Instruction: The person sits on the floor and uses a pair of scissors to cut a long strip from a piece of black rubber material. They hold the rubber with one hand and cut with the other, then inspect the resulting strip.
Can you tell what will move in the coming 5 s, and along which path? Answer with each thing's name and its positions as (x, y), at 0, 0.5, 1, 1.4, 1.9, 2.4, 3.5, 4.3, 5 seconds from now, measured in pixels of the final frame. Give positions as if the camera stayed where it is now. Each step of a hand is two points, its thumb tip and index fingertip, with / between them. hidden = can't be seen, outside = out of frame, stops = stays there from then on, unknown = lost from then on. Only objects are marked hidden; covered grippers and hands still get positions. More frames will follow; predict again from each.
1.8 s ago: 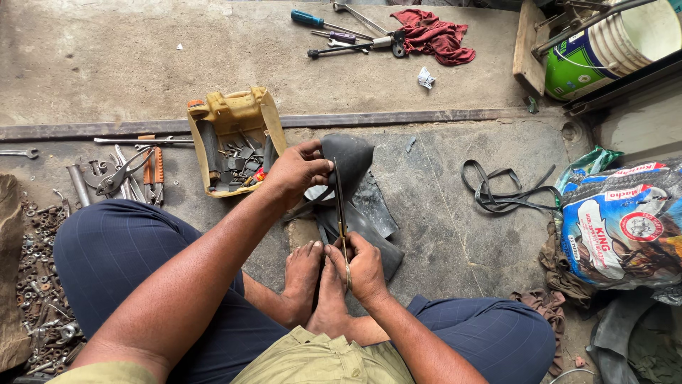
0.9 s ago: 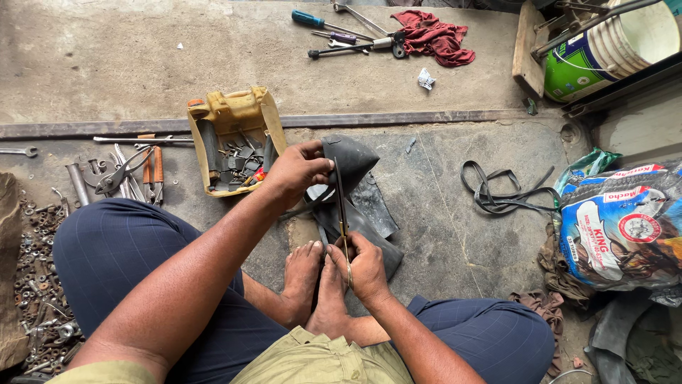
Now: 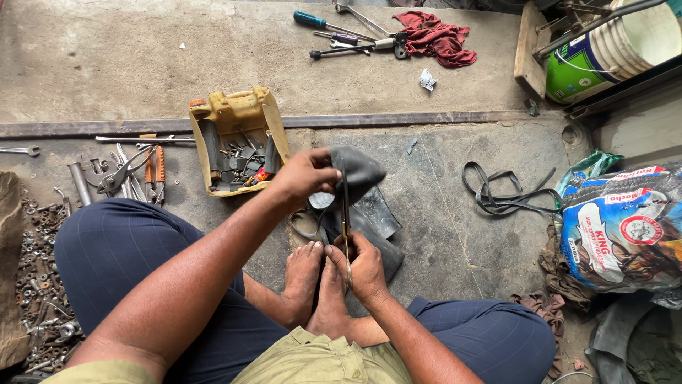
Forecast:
left hand: (339, 173)/(346, 161) (341, 180)/(338, 149) (338, 177)/(333, 147) (336, 171)/(343, 157) (340, 178)/(334, 154) (339, 179)/(340, 149) stops

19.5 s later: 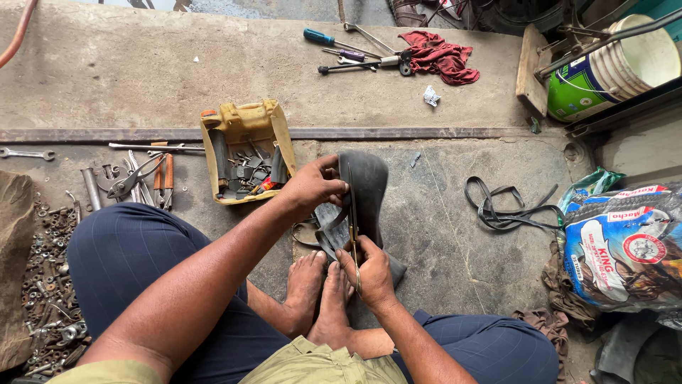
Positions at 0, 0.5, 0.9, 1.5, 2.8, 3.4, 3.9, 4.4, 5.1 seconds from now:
black rubber inner tube piece: (364, 198) (358, 196) (359, 196) (363, 200) (350, 204) (363, 208) (367, 204) (359, 201) (360, 202)
left hand: (345, 187)/(352, 163) (340, 178)/(347, 158) (343, 186)/(350, 163) (346, 184)/(350, 170) (339, 179)/(341, 174) (350, 184)/(354, 179) (348, 183)/(355, 170) (342, 172)/(348, 168) (344, 175)/(349, 170)

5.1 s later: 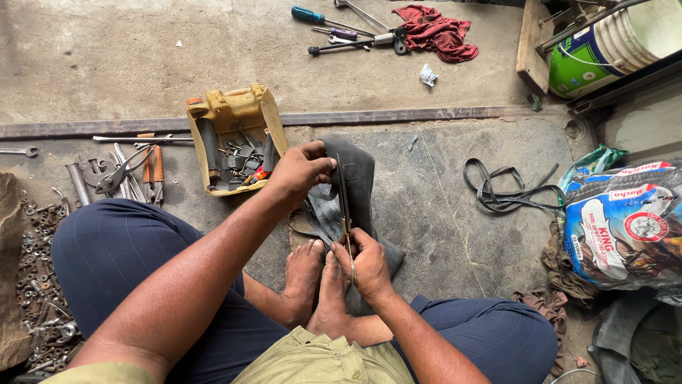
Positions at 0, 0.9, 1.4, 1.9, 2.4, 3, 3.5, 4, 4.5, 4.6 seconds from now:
left hand: (335, 162)/(340, 157) (330, 156)/(334, 158) (329, 155)/(333, 157) (319, 158)/(326, 150) (311, 156)/(326, 134) (295, 154)/(313, 130) (332, 156)/(336, 154) (342, 178)/(343, 163) (333, 160)/(338, 156) (333, 160)/(338, 153)

